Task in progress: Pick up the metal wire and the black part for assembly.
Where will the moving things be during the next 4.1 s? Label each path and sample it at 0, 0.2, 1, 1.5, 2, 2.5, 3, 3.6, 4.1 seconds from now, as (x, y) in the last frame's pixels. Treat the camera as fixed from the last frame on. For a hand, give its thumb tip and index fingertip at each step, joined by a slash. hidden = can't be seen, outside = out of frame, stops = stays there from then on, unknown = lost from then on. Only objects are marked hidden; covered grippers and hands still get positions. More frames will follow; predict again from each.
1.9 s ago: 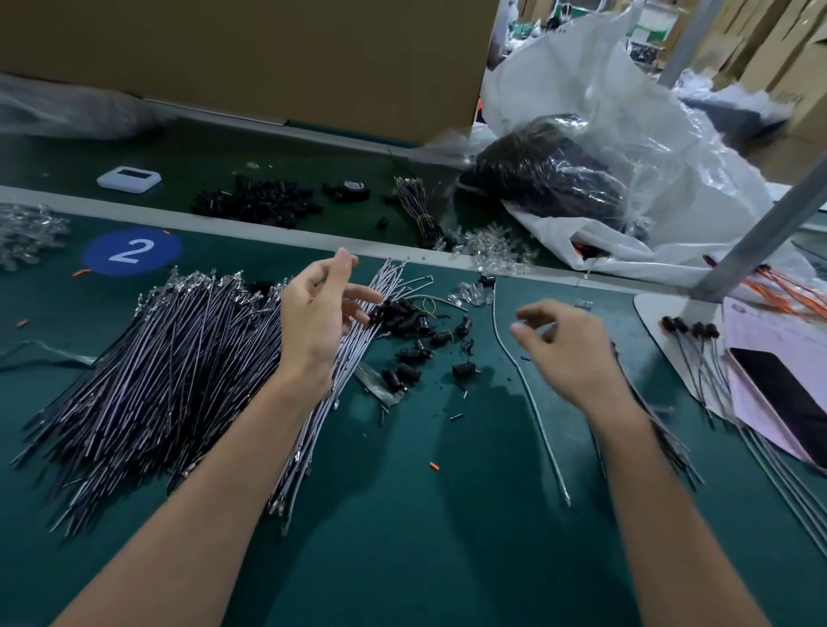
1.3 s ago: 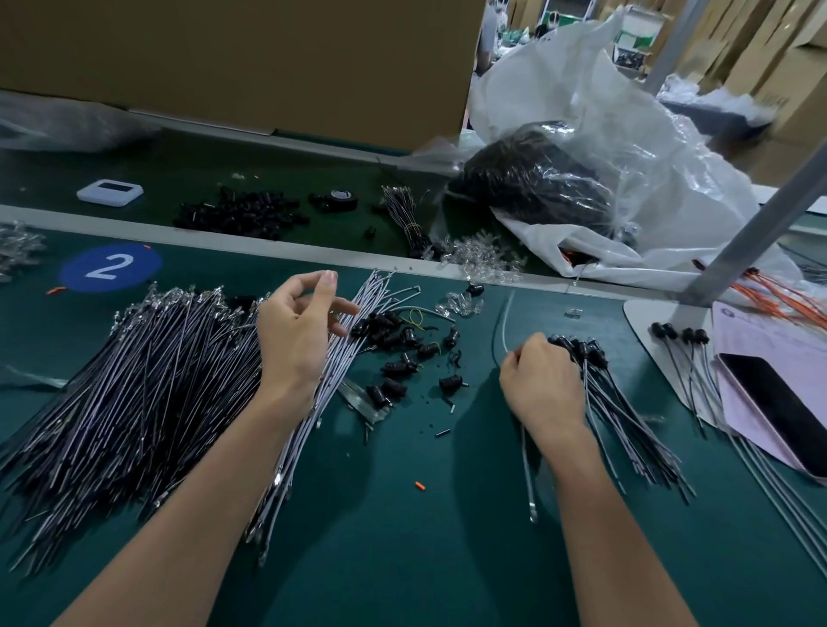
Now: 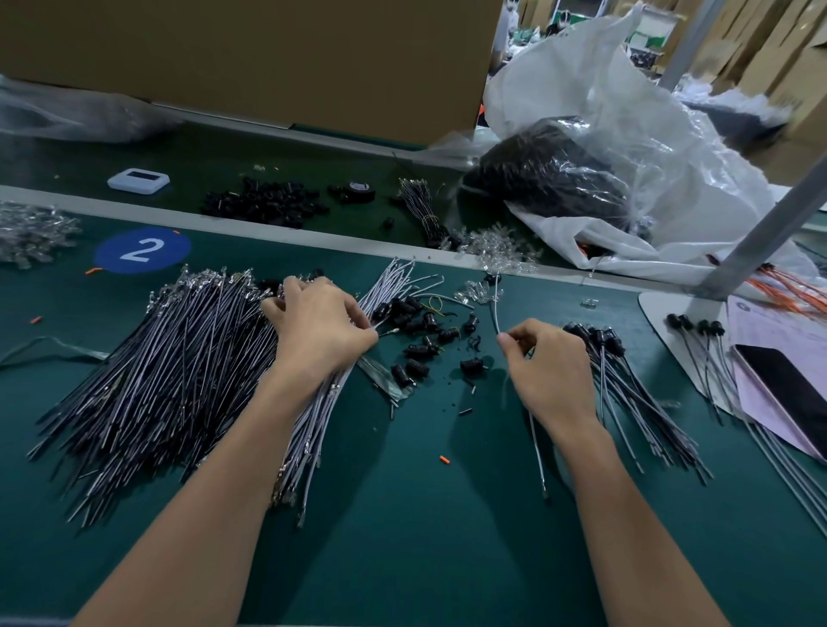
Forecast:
long light gray wire: (522, 394) (521, 393) (549, 434) stops
light gray wire with terminal: (351, 356) (352, 331) (453, 333) (510, 346) (505, 351) (491, 368) (507, 359) (515, 351) (482, 323)
dark wire with terminal: hidden hidden hidden hidden hidden (507, 368) (513, 378) (517, 356) (474, 317)
black plastic socket: (416, 370) (416, 370) (416, 370) (416, 370) (416, 370) (416, 370) (416, 370) (416, 364) (415, 288)
left hand: (370, 331)/(368, 337) (356, 311)/(358, 325) (459, 338)/(456, 327) (342, 331)/(328, 328) (314, 322)/(326, 328) (487, 349)/(491, 350) (482, 360)/(506, 355) (431, 379)/(429, 367) (401, 286)/(421, 277)
right hand: (502, 330)/(507, 340) (504, 327)/(507, 336) (464, 321)/(461, 326) (512, 304)/(495, 318) (500, 305)/(489, 323) (481, 316)/(472, 327) (494, 311)/(486, 324) (502, 313)/(505, 312) (479, 322)/(481, 324)

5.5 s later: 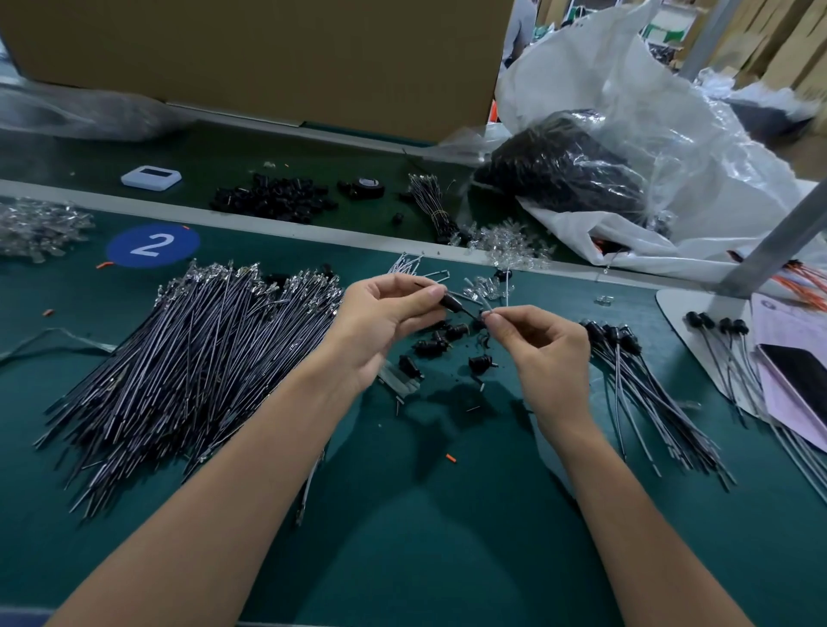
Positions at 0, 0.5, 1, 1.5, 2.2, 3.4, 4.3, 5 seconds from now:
light gray wire with terminal: (483, 313) (475, 319) (489, 328) (488, 314) (487, 294) (496, 366) (502, 370) (500, 375)
dark wire with terminal: (473, 315) (471, 302) (490, 325) (490, 314) (490, 296) (489, 368) (497, 366) (495, 373)
black plastic socket: (450, 303) (436, 294) (465, 320) (468, 323) (549, 285) (465, 294) (469, 303) (466, 309)
left hand: (441, 298)/(441, 292) (421, 294)/(422, 280) (446, 316)/(450, 295) (458, 317)/(467, 308) (398, 295)/(417, 277) (455, 276)/(463, 263) (457, 287)/(459, 281) (462, 288)/(464, 285)
right hand: (484, 317)/(484, 314) (476, 331)/(479, 325) (479, 330)/(482, 319) (463, 334)/(472, 319) (547, 291)/(546, 286) (468, 331)/(467, 332) (468, 326)/(462, 316) (464, 330)/(461, 323)

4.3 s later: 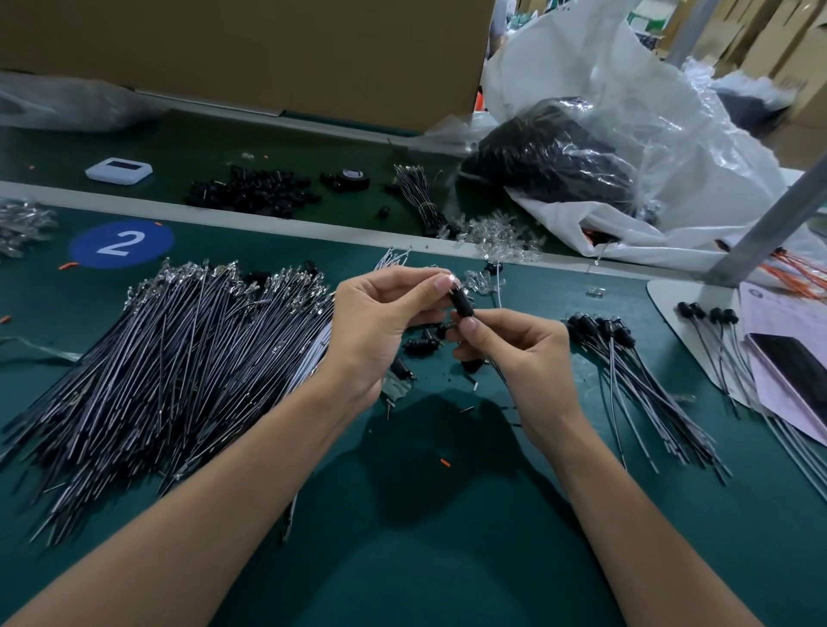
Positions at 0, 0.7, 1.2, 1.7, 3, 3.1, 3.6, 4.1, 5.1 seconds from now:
light gray wire with terminal: (496, 370) (494, 375) (481, 387) (488, 392) hidden hidden hidden hidden hidden
dark wire with terminal: (491, 366) (489, 373) (475, 390) (484, 392) hidden hidden hidden hidden hidden
black plastic socket: (461, 301) (458, 307) (452, 323) (466, 290) (427, 301) (430, 306) (433, 311) (449, 303) (454, 315)
small clear bulb: hidden hidden hidden hidden hidden hidden (459, 286) (458, 289) (467, 311)
left hand: (448, 284)/(451, 277) (454, 285)/(455, 282) (457, 303)/(453, 306) (479, 313)/(481, 284) (423, 310)/(427, 304) (427, 316)/(432, 310) (428, 316)/(431, 311) (448, 313)/(448, 304) (454, 329)/(456, 311)
right hand: (460, 324)/(454, 314) (456, 329)/(453, 322) (444, 337)/(441, 334) (453, 327)/(454, 327) (522, 329)/(496, 306) (523, 314)/(493, 281) (467, 288)/(463, 284) (460, 288)/(463, 284) (469, 309)/(462, 304)

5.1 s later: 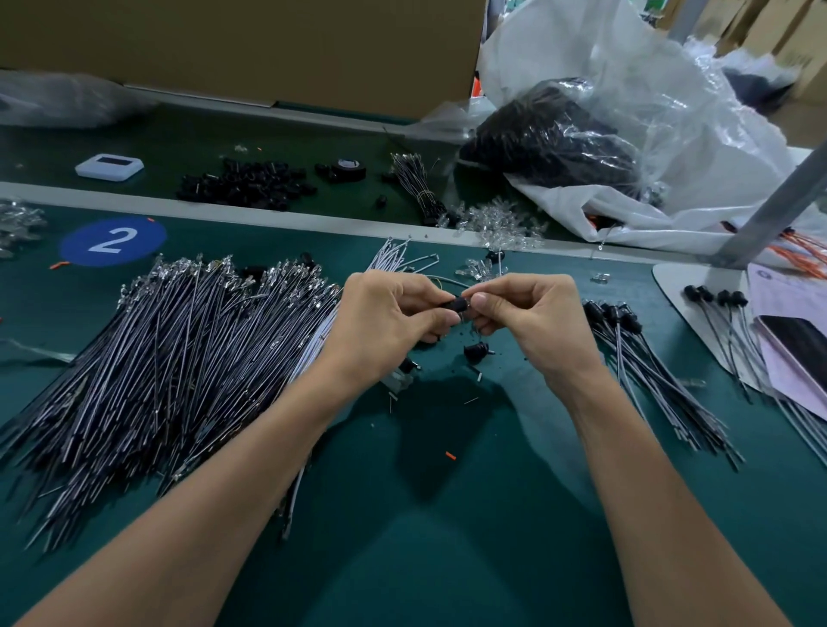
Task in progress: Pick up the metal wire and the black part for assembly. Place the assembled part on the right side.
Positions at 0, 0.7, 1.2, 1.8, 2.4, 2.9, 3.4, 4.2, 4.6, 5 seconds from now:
black plastic socket: (456, 305) (456, 311) (457, 308) (631, 255) hidden hidden hidden hidden hidden hidden
small clear bulb: (469, 300) (466, 306) (529, 279) (630, 235) hidden hidden hidden hidden hidden hidden
black plastic socket: (420, 338) (420, 338) (420, 338) (420, 338) (420, 338) (424, 312) (433, 298) (317, 217) (321, 218) (328, 219)
light gray wire with terminal: hidden hidden hidden hidden hidden hidden hidden (330, 387) (339, 394) (540, 222)
left hand: (456, 319)/(458, 300) (452, 327)/(458, 309) (457, 323)/(459, 304) (371, 209)/(416, 241) (321, 212)/(366, 243) (365, 247)/(365, 244) (425, 301)/(430, 290) (317, 232)/(325, 214) (321, 232)/(327, 216) (325, 233)/(336, 219)
right hand: (471, 298)/(464, 293) (468, 306)/(458, 302) (462, 309)/(457, 293) (643, 226)/(620, 252) (488, 307)/(479, 302) (424, 312)/(423, 302) (429, 311)/(432, 287) (365, 377)/(335, 373) (364, 371)/(342, 369) (513, 239)/(508, 229)

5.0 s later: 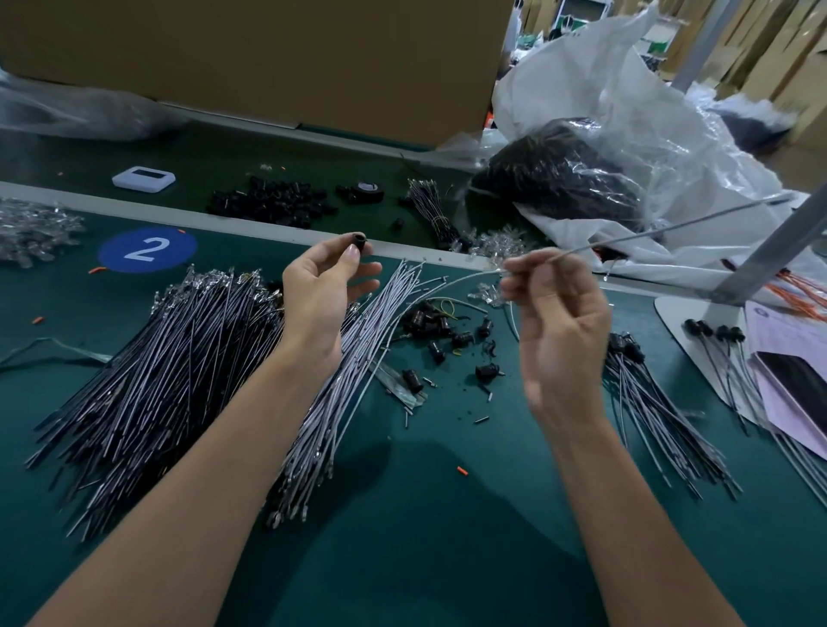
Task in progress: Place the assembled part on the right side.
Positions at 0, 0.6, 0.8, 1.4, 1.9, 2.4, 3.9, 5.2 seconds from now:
black plastic socket: (358, 242) hidden hidden hidden hidden hidden (369, 283) hidden
light gray wire with terminal: (556, 256) (591, 293) (512, 320) (529, 310) (536, 303) (520, 328) (559, 429) (655, 236)
dark wire with terminal: hidden hidden hidden hidden (399, 254) (450, 390) (429, 383) (463, 346)
left hand: (352, 254)/(363, 242) (271, 292)/(305, 315) (304, 341)/(292, 346) (282, 302)/(275, 311) (391, 245)/(390, 242) (452, 567)/(496, 498) (373, 290)/(384, 267) (453, 321)/(461, 319)
right hand: (530, 270)/(526, 261) (579, 267)/(576, 275) (506, 321)/(502, 325) (528, 309)/(521, 319) (534, 300)/(523, 313) (510, 321)/(504, 335) (450, 370)/(457, 375) (667, 191)/(664, 193)

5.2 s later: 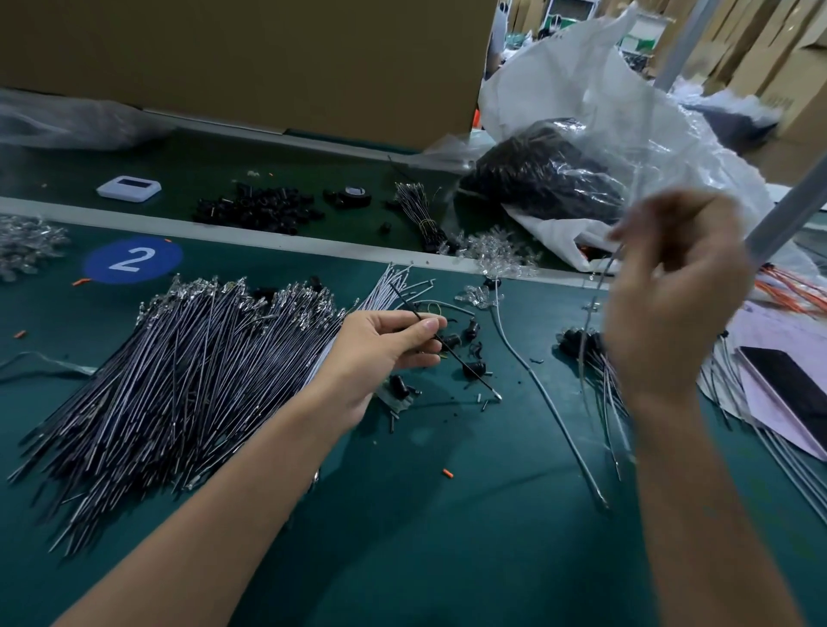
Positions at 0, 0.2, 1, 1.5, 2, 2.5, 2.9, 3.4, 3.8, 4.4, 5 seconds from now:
black plastic socket: hidden hidden hidden hidden hidden hidden hidden hidden (374, 307) (379, 307) (408, 312)
light gray wire with terminal: (627, 239) (679, 45) (547, 401) (565, 405) (556, 407) (568, 410) (563, 410) (565, 410) (580, 428) (579, 428) (466, 317)
dark wire with terminal: (448, 349) (448, 348) (427, 346) (421, 341) (431, 331) (434, 332) (445, 344) (448, 349) (456, 346) (468, 362) (473, 325)
left hand: (436, 326)/(445, 323) (439, 326)/(448, 325) (412, 315)/(421, 319) (406, 308)/(421, 320) (419, 313)/(431, 312) (417, 311)/(430, 309) (429, 315)/(439, 315) (407, 298)/(412, 292) (407, 299)/(408, 293) (416, 304)/(412, 295) (415, 316)/(408, 298)
right hand: (636, 196)/(633, 197) outside/(717, 8) (579, 393)/(597, 440) (455, 368)/(452, 371) (439, 338)/(438, 343) (447, 346)/(446, 347) (442, 340)/(441, 343) (440, 345)/(440, 351) (447, 337)/(447, 338) (445, 338)/(443, 339) (475, 327)/(473, 329)

